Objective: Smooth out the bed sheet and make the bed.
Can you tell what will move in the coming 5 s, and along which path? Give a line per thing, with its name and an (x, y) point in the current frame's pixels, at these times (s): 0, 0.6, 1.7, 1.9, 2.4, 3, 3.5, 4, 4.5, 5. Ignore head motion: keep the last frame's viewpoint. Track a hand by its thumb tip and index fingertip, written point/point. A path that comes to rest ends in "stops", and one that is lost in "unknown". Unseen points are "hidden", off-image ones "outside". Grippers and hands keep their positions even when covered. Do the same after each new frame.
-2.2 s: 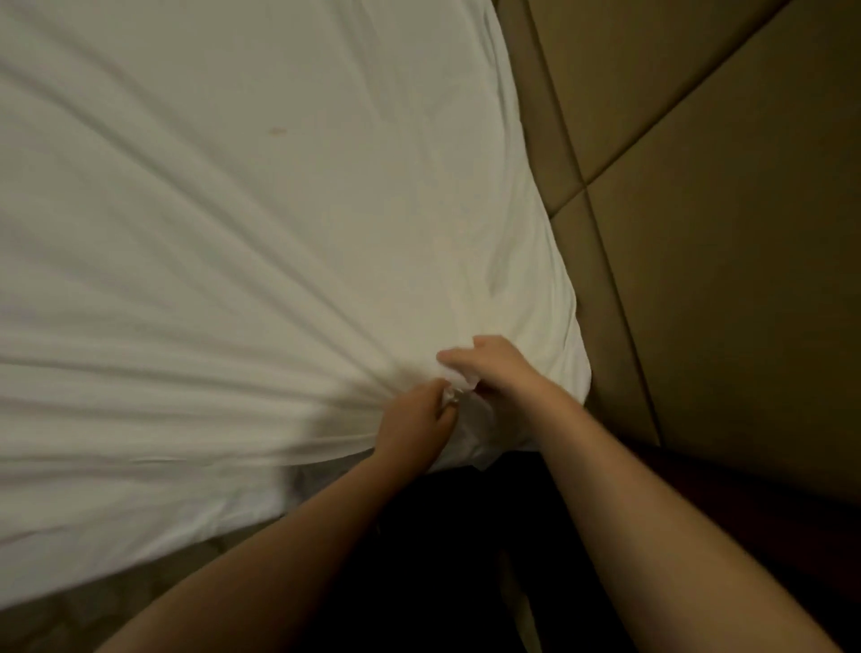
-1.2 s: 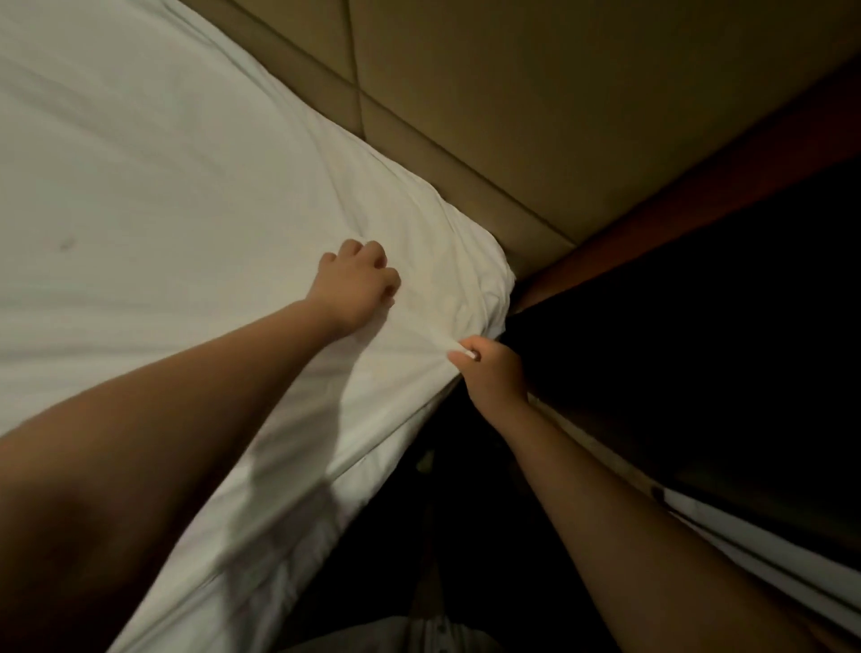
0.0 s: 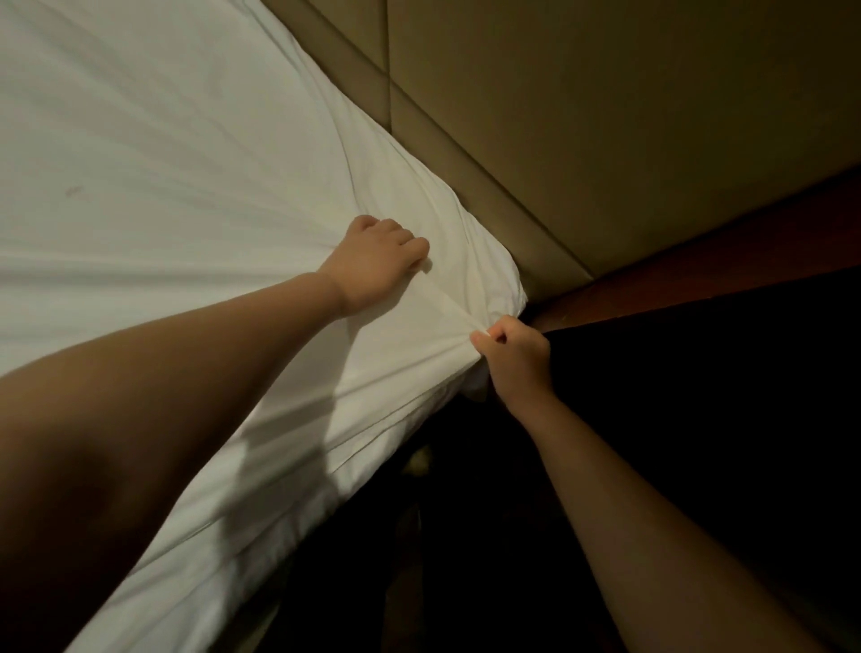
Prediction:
white bed sheet: (195, 202) (174, 189) (85, 72) (81, 70) (96, 86) outside outside outside outside outside
left hand: (416, 255)/(411, 260) (392, 246)/(392, 240) (287, 189)/(283, 168) (278, 165)/(277, 151) (281, 157)/(270, 153) (259, 156)/(254, 151) (204, 81)/(200, 85) (198, 91)/(196, 83) (138, 29)/(138, 30) (126, 22)/(129, 24)
right hand: (473, 333)/(490, 350) (465, 335)/(488, 346) (404, 282)/(421, 289) (405, 282)/(420, 285) (404, 284)/(421, 285) (274, 170)/(292, 181) (278, 169)/(288, 177) (210, 113)/(243, 119) (213, 118)/(226, 124) (128, 33)/(161, 55)

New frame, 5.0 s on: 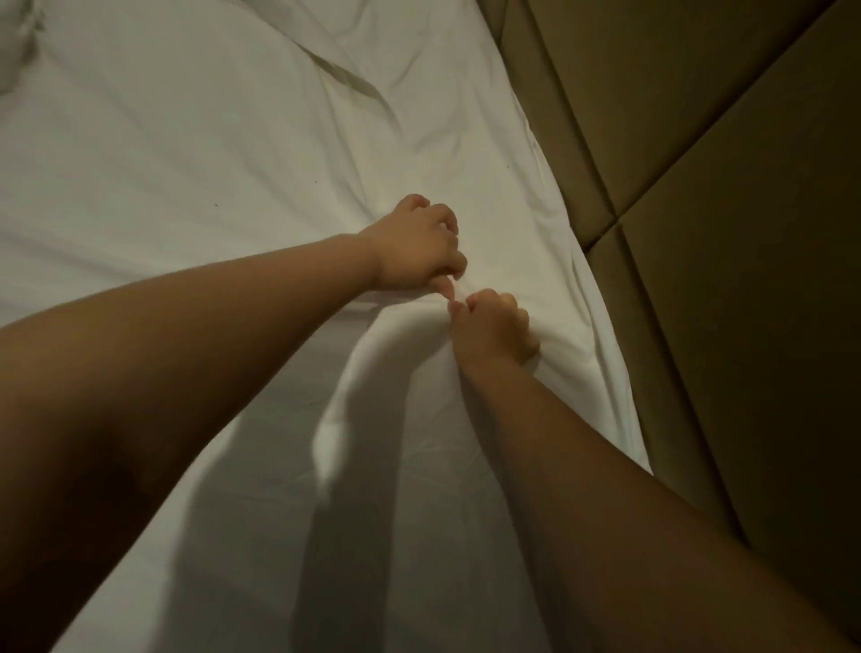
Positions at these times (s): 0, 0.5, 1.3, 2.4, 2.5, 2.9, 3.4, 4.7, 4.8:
white bed sheet: (269, 182) (263, 106) (198, 159) (191, 4) (196, 11) (202, 4) (213, 41) (238, 559) (238, 559)
left hand: (462, 286)/(458, 270) (417, 195)/(416, 194) (401, 195)/(404, 188) (348, 104)/(356, 104) (355, 97)/(356, 96) (358, 66)/(357, 54) (354, 67)/(353, 65) outside outside
right hand: (455, 292)/(468, 303) (454, 303)/(459, 310) (428, 214)/(441, 231) (428, 232)/(439, 248) (429, 231)/(439, 247) (427, 233)/(437, 243) (427, 233)/(438, 247) outside outside

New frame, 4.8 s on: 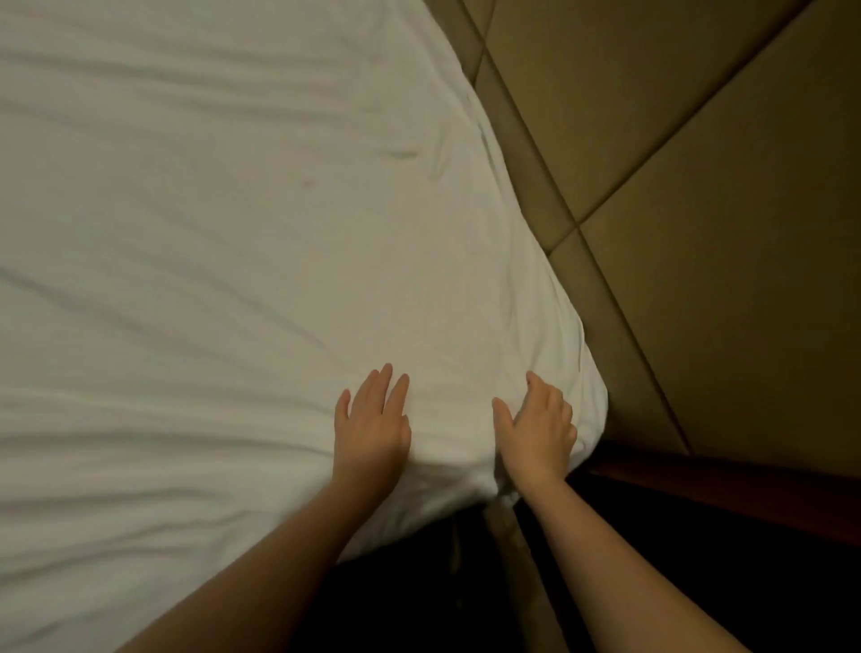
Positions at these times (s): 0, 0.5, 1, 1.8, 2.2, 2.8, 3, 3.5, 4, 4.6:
white bed sheet: (256, 242) (269, 334) (256, 346) (282, 361) (280, 359) (253, 360) (254, 369) (217, 376) (193, 394) (194, 415)
left hand: (394, 423)/(399, 400) (425, 527)/(413, 481) (408, 491)/(401, 472) (423, 473)/(425, 478) (417, 474)/(416, 478) (399, 497)/(407, 490) (395, 503)/(406, 489) (399, 508)/(413, 496) (343, 517)/(341, 531) (332, 527)/(323, 574)
right hand: (499, 396)/(530, 372) (550, 461)/(545, 476) (526, 438)/(518, 451) (544, 430)/(544, 451) (540, 428)/(543, 447) (545, 430)/(543, 436) (486, 458)/(481, 480) (426, 477)/(424, 495) (439, 475)/(441, 499) (440, 477)/(434, 497)

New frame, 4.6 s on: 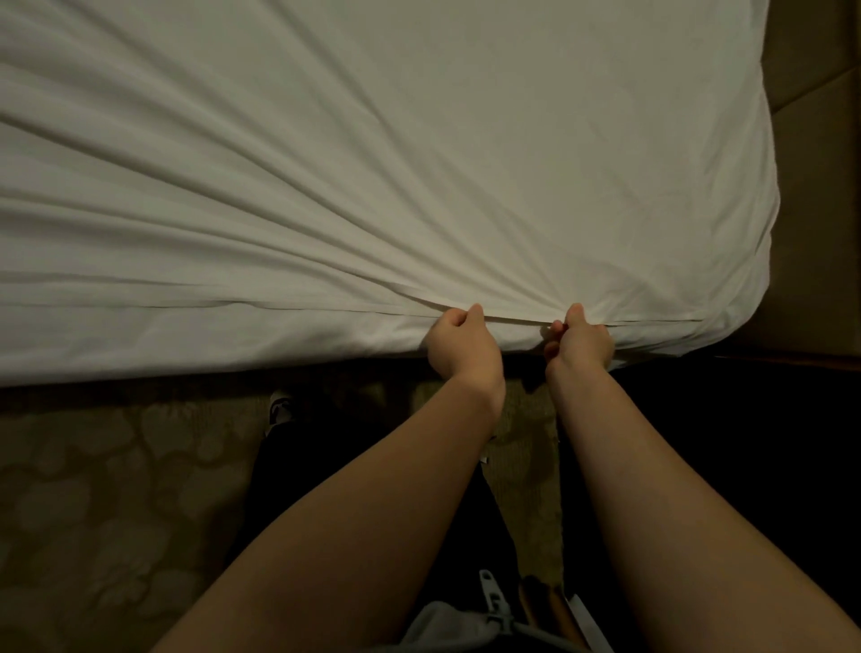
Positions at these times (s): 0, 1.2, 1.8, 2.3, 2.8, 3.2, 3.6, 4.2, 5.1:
white bed sheet: (370, 162) (362, 165) (310, 153) (287, 153) (230, 128) (207, 104) (196, 126) (151, 134) (93, 134)
left hand: (475, 310)/(474, 335) (454, 300)/(458, 306) (338, 269)/(352, 269) (324, 293)/(314, 300) (319, 299)/(311, 300) (232, 260)/(240, 260) (201, 296)/(189, 294) (201, 301)/(182, 300) (58, 303)/(45, 300)
right hand: (577, 307)/(571, 320) (466, 291)/(453, 308) (471, 297)/(470, 307) (472, 300)/(466, 316) (339, 289)/(338, 308) (349, 291)/(346, 312) (348, 291)/(346, 311) (221, 282)/(213, 309) (241, 297)/(230, 313)

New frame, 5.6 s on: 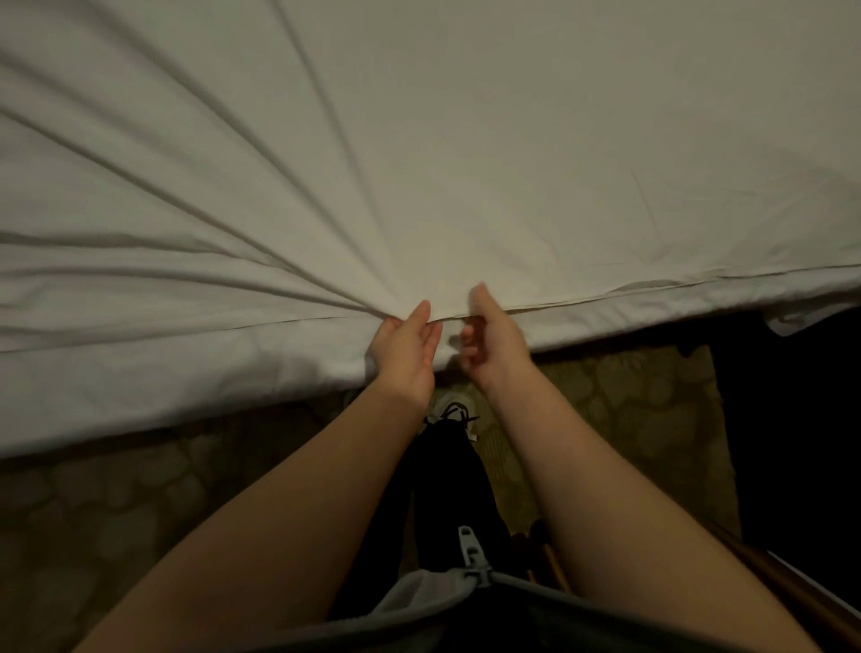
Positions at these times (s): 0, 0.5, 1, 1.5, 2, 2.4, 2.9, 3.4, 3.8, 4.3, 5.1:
white bed sheet: (430, 148) (378, 143) (353, 156) (304, 148) (289, 165) (281, 150) (226, 166) (182, 173) (186, 190) (171, 169) (82, 146)
left hand: (431, 306)/(426, 301) (383, 279)/(384, 277) (347, 311)/(340, 307) (297, 302)/(297, 297) (274, 324)/(271, 322) (281, 329)/(274, 319) (269, 321)/(258, 312) (156, 325)/(167, 316) (149, 339)/(141, 329) (147, 339)/(132, 330) (25, 315)/(46, 311)
right hand: (473, 287)/(469, 312) (441, 298)/(448, 315) (440, 299)/(447, 319) (441, 301)/(448, 317) (441, 301)/(444, 315) (440, 298)/(435, 318) (298, 323)/(296, 339) (309, 328)/(304, 344) (308, 327)/(304, 340) (271, 328)/(265, 346) (193, 349)/(187, 369)

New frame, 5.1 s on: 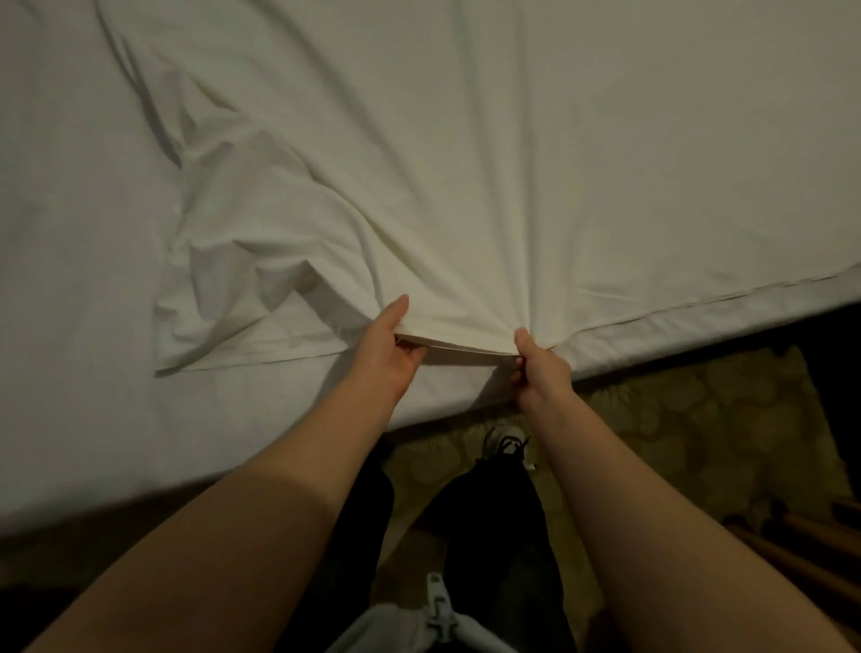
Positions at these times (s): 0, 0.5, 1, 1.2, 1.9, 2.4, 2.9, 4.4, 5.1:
white bed sheet: (498, 155) (462, 206) (453, 210) (437, 207) (377, 205) (381, 235) (355, 251) (298, 397) (278, 403)
left hand: (416, 299)/(415, 299) (362, 354)/(356, 352) (371, 375)/(368, 369) (354, 354)/(355, 352) (263, 389)/(249, 389) (186, 378)/(197, 381) (178, 378)/(196, 382) (73, 439)/(113, 450) (92, 458)/(121, 467)
right hand: (515, 332)/(518, 348) (505, 332)/(509, 357) (401, 351)/(402, 367) (400, 359)/(399, 371) (409, 366)/(408, 379) (416, 365)/(413, 377) (324, 370)/(322, 386) (315, 399)/(305, 415) (295, 407)/(289, 424)

